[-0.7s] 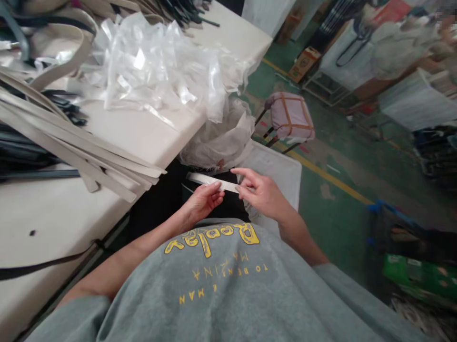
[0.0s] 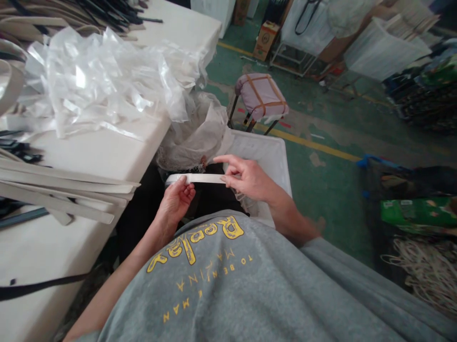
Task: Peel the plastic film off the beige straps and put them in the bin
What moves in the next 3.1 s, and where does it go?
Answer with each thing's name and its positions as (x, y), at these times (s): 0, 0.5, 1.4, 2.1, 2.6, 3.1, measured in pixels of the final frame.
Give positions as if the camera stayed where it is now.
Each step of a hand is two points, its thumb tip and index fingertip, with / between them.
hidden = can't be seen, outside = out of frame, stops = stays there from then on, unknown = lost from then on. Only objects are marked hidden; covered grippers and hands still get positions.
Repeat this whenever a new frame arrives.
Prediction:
beige strap in clear film: (200, 178) (199, 182) (214, 186) (257, 204) (239, 211) (248, 192)
left hand: (189, 175)/(187, 180) (202, 178)/(199, 182) (207, 179)/(203, 185) (196, 164)/(208, 163) (231, 179)/(236, 182) (240, 169)/(239, 158)
right hand: (217, 179)/(207, 163) (219, 181)/(208, 168) (215, 198)/(209, 190) (342, 193)/(314, 203) (269, 150)/(259, 156) (239, 144)/(226, 149)

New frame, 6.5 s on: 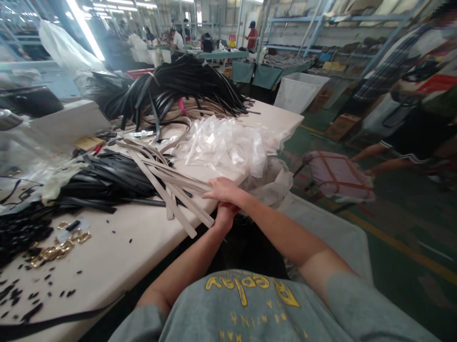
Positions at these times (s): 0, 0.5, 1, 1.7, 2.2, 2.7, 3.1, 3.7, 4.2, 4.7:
bunch of beige straps: (187, 182) (196, 163) (202, 188) (278, 253) (292, 224) (269, 200) (287, 204) (301, 239) (297, 262) (288, 258)
clear plastic film sleeve: hidden hidden hidden hidden hidden (259, 160) (269, 176) (268, 191) (267, 187) (269, 185)
left hand: (239, 196)/(234, 197) (231, 195)/(238, 200) (257, 216)/(256, 212) (273, 211)/(276, 221) (271, 205)/(273, 217) (297, 228)/(281, 236) (264, 200)/(267, 206) (274, 216)/(270, 217) (266, 206)/(268, 211) (267, 206)/(270, 210)
right hand: (202, 198)/(208, 189) (214, 148)/(217, 155) (231, 206)/(227, 199) (297, 299)/(289, 289) (283, 193)/(278, 200) (260, 176)/(262, 178) (272, 194)/(272, 198) (302, 234)/(286, 235) (301, 263)/(285, 270) (287, 266)/(284, 278)

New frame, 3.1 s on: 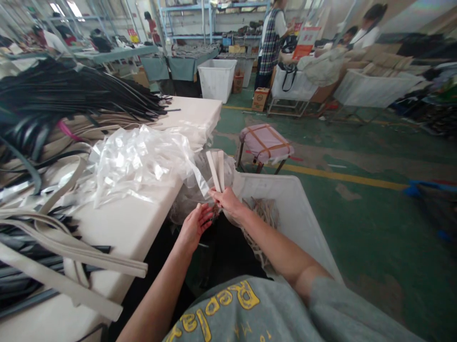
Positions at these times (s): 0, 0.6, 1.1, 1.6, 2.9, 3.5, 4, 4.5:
bunch of beige straps: (224, 195) (242, 226) (243, 253) (235, 253) (266, 258) (247, 242) (254, 240) (269, 261)
beige strap: hidden hidden hidden hidden (238, 241) (218, 213) (228, 210) (247, 237)
clear plastic film sleeve: (198, 176) (201, 192) (198, 189) (198, 187) (198, 194) (204, 189) (220, 192) (241, 225)
left hand: (202, 203)/(208, 206) (215, 214)/(213, 218) (206, 208)/(208, 212) (206, 208)/(209, 211) (221, 221)/(218, 224) (230, 234)/(228, 236) (244, 243)/(241, 243) (257, 254)/(260, 247)
right hand: (207, 193)/(211, 196) (239, 222)/(232, 227) (244, 255)/(237, 266) (234, 265)/(237, 277) (260, 262)/(261, 273) (241, 248)/(238, 256) (247, 252)/(241, 261) (262, 264)/(254, 274)

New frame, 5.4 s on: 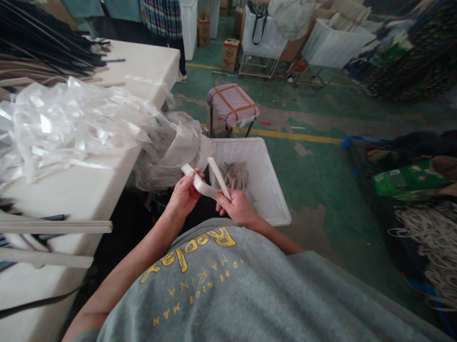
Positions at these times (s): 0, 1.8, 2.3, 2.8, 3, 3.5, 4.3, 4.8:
bunch of beige straps: (223, 187) (349, 241) (370, 195) (387, 189) (270, 190) (234, 204) (234, 196) (248, 195)
beige strap: (202, 186) (234, 216) (214, 206) (212, 196) (205, 196) (210, 197) stops
left hand: (195, 171)/(198, 172) (193, 189)/(197, 185) (188, 189)/(191, 184) (190, 188)/(193, 184) (195, 187)/(198, 185) (196, 182)/(199, 181) (213, 188)/(212, 189) (199, 180)/(198, 180)
right hand: (214, 195)/(218, 205) (339, 236)/(336, 250) (375, 179)/(370, 199) (351, 160)/(339, 171) (257, 179)/(247, 182) (228, 213)/(231, 217) (223, 207)/(227, 214) (235, 198)/(231, 192)

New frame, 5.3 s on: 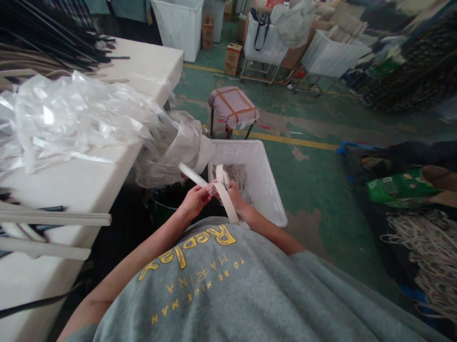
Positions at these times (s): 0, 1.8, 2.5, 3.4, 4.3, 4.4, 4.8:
bunch of beige straps: (224, 190) (212, 171) (217, 195) (210, 165) (205, 178) (206, 181) (224, 174)
beige strap: (201, 182) (197, 170) (198, 188) (196, 174) (189, 186) stops
left hand: (212, 187)/(210, 186) (208, 207)/(203, 212) (181, 180)/(187, 179) (201, 194)/(203, 194) (174, 170)/(186, 167) (176, 169)/(186, 165) (192, 175)/(196, 181)
right hand: (209, 185)/(208, 189) (198, 186)/(196, 189) (203, 208)/(211, 211) (194, 177)/(199, 183) (199, 191)/(199, 192) (198, 194)/(199, 195) (207, 179)/(203, 181)

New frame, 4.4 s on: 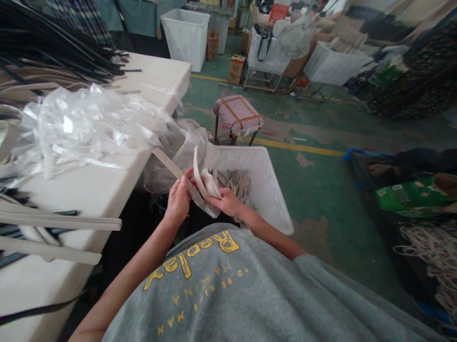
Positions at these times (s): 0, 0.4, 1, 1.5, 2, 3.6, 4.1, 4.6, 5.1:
bunch of beige straps: (213, 187) (231, 180) (271, 168) (270, 163) (227, 202) (199, 167) (181, 160) (184, 170) (195, 175)
beige strap: (198, 195) (195, 193) (238, 184) (248, 179) hidden hidden hidden hidden hidden
clear plastic film sleeve: hidden hidden hidden hidden hidden hidden hidden (150, 161) (158, 169)
left hand: (185, 175)/(193, 172) (201, 182)/(203, 187) (228, 210)/(225, 213) (195, 187)/(197, 187) (202, 178)/(213, 180) unknown
right hand: (205, 200)/(206, 201) (214, 185)/(210, 187) (241, 172)/(246, 179) (264, 163)/(262, 162) (224, 203)/(220, 211) (182, 144)/(182, 148) (160, 150)/(161, 155) (168, 167)/(168, 173) (176, 169)/(174, 175)

